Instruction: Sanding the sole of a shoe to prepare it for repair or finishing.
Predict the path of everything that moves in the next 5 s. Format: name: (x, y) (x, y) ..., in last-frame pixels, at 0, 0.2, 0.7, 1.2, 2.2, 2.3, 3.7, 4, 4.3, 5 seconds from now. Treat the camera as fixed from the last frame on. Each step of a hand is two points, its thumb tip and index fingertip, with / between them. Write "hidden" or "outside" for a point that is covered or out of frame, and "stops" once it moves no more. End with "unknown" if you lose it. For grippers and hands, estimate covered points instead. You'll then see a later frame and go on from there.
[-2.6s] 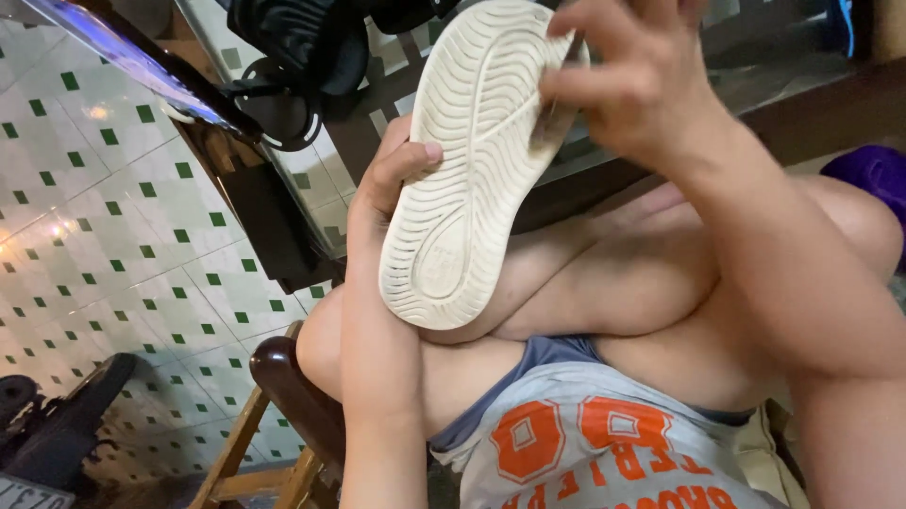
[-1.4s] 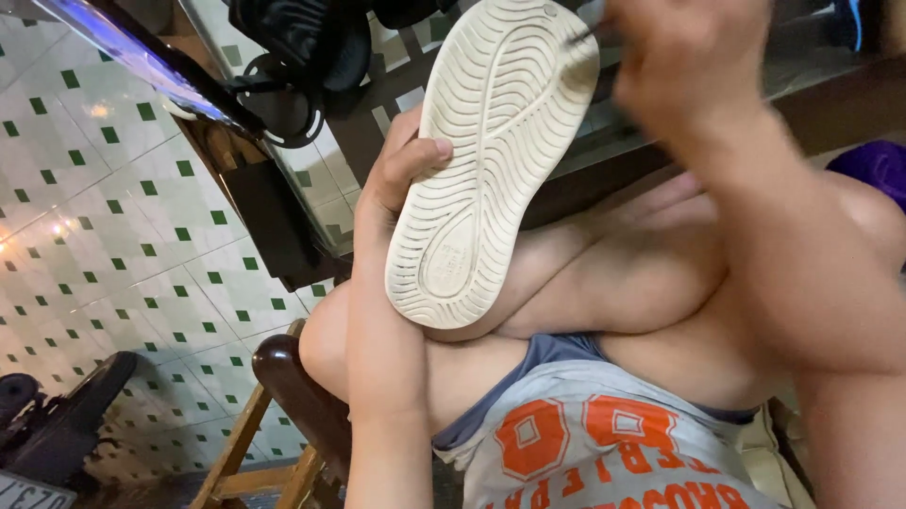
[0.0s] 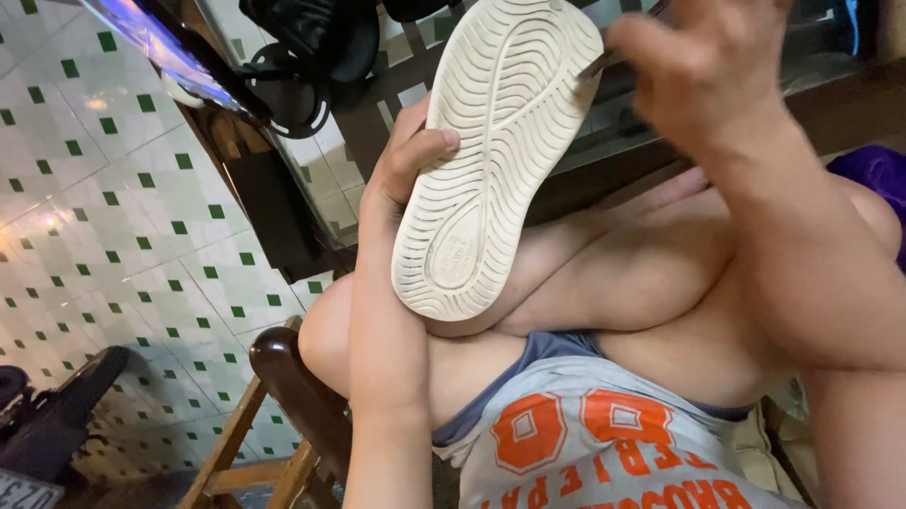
folded brown sandpaper: (606, 59) (496, 259) (505, 214) (510, 202) (521, 174) (498, 230) (526, 157) (502, 221) (502, 199) (485, 171)
right hand: (629, 51)/(610, 49) (504, 251)/(496, 240) (497, 242)/(485, 237) (491, 221)/(498, 209) (493, 212)/(502, 202) (481, 269)/(474, 265) (512, 156)/(513, 162) (480, 259)/(472, 249) (483, 200)/(480, 197) (456, 189)/(460, 187)

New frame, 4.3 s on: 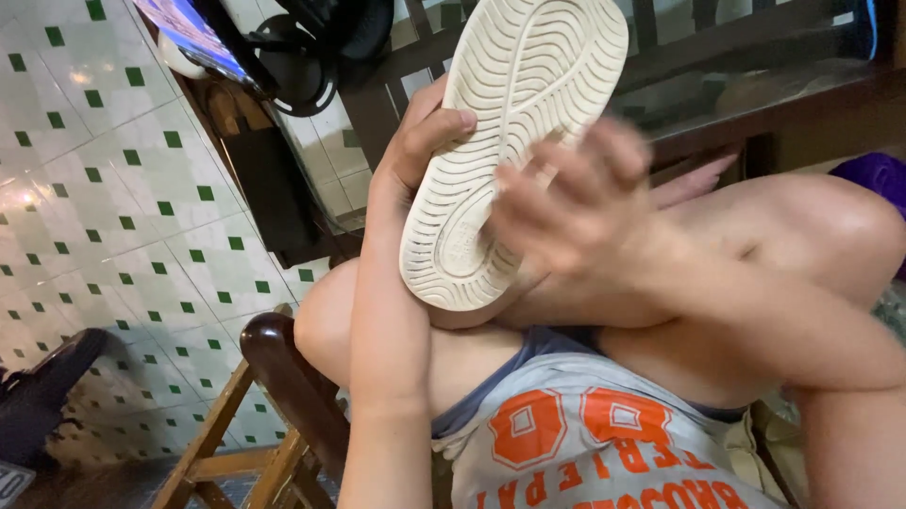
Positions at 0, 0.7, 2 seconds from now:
folded brown sandpaper: (518, 188) (502, 158) (572, 132)
right hand: (498, 189)/(495, 185) (470, 175)/(475, 174) (577, 115)/(569, 101)

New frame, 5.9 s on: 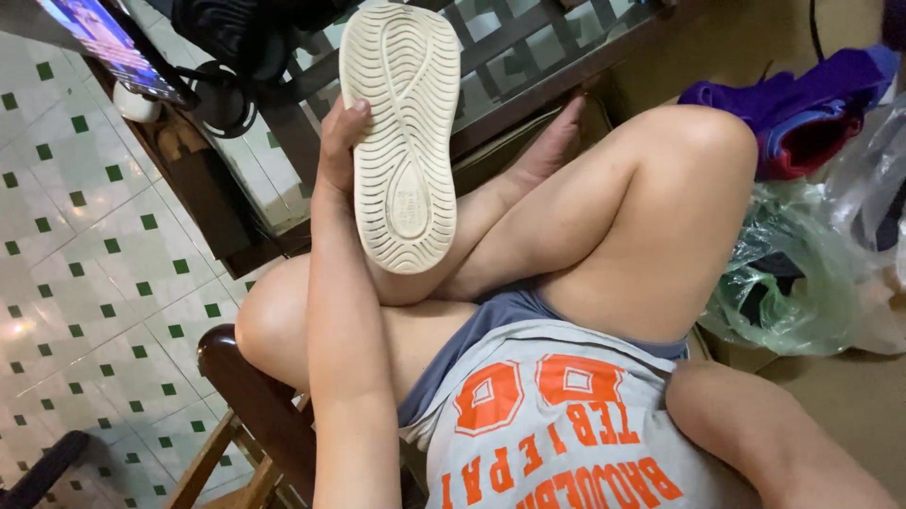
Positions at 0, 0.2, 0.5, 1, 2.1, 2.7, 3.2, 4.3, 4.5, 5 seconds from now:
cream clog with brown strap: (401, 139) (420, 140) (414, 122) (431, 129) (437, 121) (437, 133) (416, 109) (418, 101) (421, 99) (404, 137)
purple cloth: (779, 96) (779, 96) (742, 97) (723, 128) (472, 82) (446, 29) hidden outside stops
left hand: (359, 114)/(378, 81) (381, 119)/(394, 77) (371, 115)/(392, 69) (387, 126)/(406, 75) (420, 131)/(392, 61) (408, 147)/(401, 75) (374, 133)/(379, 56) (367, 125)/(384, 64) (368, 129)/(383, 62) (364, 121)/(395, 92)

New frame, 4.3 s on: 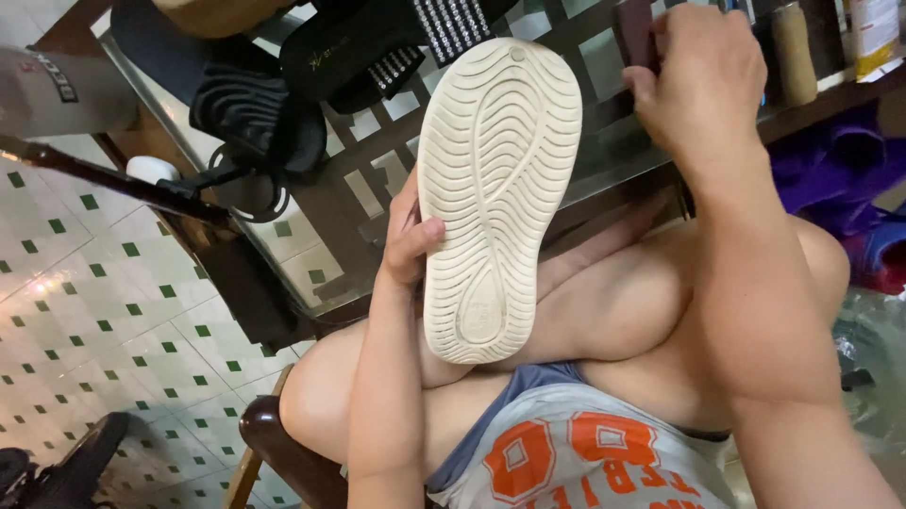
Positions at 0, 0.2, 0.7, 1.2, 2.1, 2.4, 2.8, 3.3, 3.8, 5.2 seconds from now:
cream clog with brown strap: (491, 202) (494, 200) (471, 234) (471, 224) (482, 230) (500, 226) (504, 229) (516, 226) stops
folded brown sandpaper: (637, 35) (640, 51) (624, 52) (593, 134) (612, 98) (614, 95) (583, 179) (585, 196) (597, 171) (629, 129)
left hand: (435, 235)/(451, 150) (436, 238)/(450, 149) (428, 221)/(461, 178) (441, 199)/(470, 207) (383, 313)/(382, 233) (431, 299)/(440, 215) (451, 268)/(464, 218) (465, 277)/(466, 215) stops
right hand: (639, 74)/(662, 39) (647, 85)/(662, 52) (632, 74)/(631, 43) (608, 151)/(589, 138) (618, 118)/(596, 106) (616, 117)/(595, 97) (602, 149)/(584, 165) (583, 184)/(565, 183) (539, 213)/(549, 196) (610, 129)/(612, 137)

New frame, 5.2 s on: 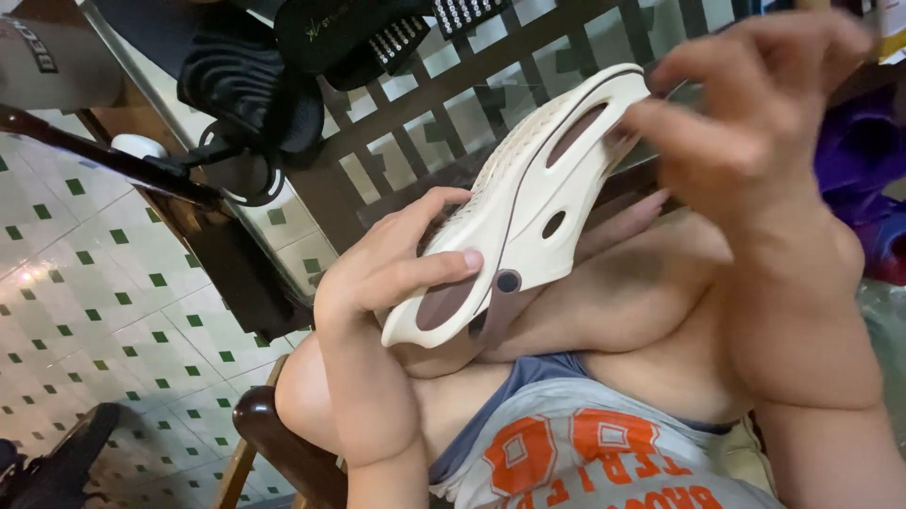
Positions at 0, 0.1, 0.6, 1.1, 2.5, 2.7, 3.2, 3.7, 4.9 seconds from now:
folded brown sandpaper: (644, 106) (616, 156) (615, 145) (584, 164) (584, 168) (672, 85) (662, 79) (648, 85) (564, 187)
left hand: (463, 266)/(468, 204) (459, 265)/(465, 204) (460, 267)/(465, 203) (464, 270)/(465, 204) (457, 265)/(467, 205) (457, 263)/(465, 205) (455, 250)/(470, 204) (452, 248)/(469, 202) (460, 255)/(474, 209)
right hand: (624, 106)/(627, 114) (590, 162)/(591, 157) (600, 135)/(608, 140) (547, 197)/(553, 171) (559, 178)/(558, 176) (642, 91)/(637, 104) (653, 91)/(638, 93) (655, 80)/(641, 82) (542, 189)/(544, 172)

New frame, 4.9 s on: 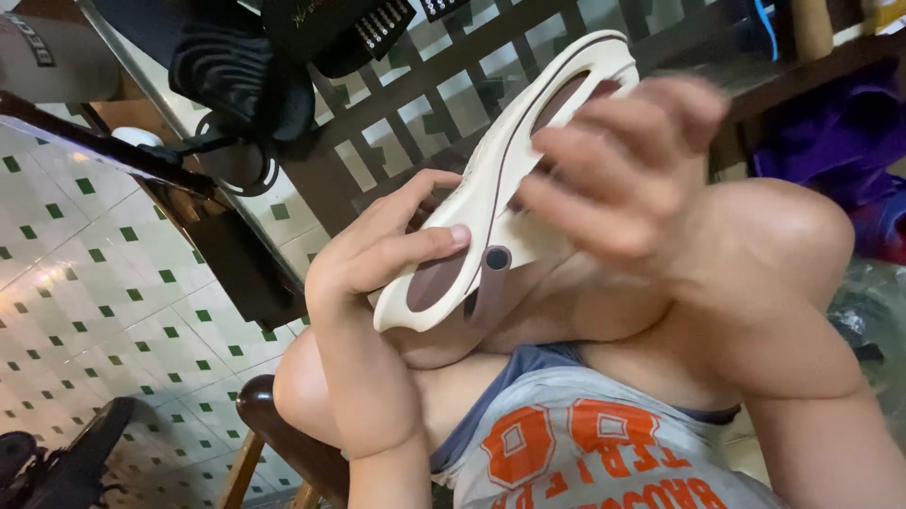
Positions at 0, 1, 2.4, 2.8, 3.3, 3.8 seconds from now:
folded brown sandpaper: (552, 163) (563, 90) (607, 75) (600, 89) (629, 56) (572, 142)
right hand: (530, 165)/(532, 148) (535, 85)/(551, 95) (593, 68)/(590, 72) (588, 85)/(587, 95) (654, 31)/(631, 43) (568, 122)/(568, 125)

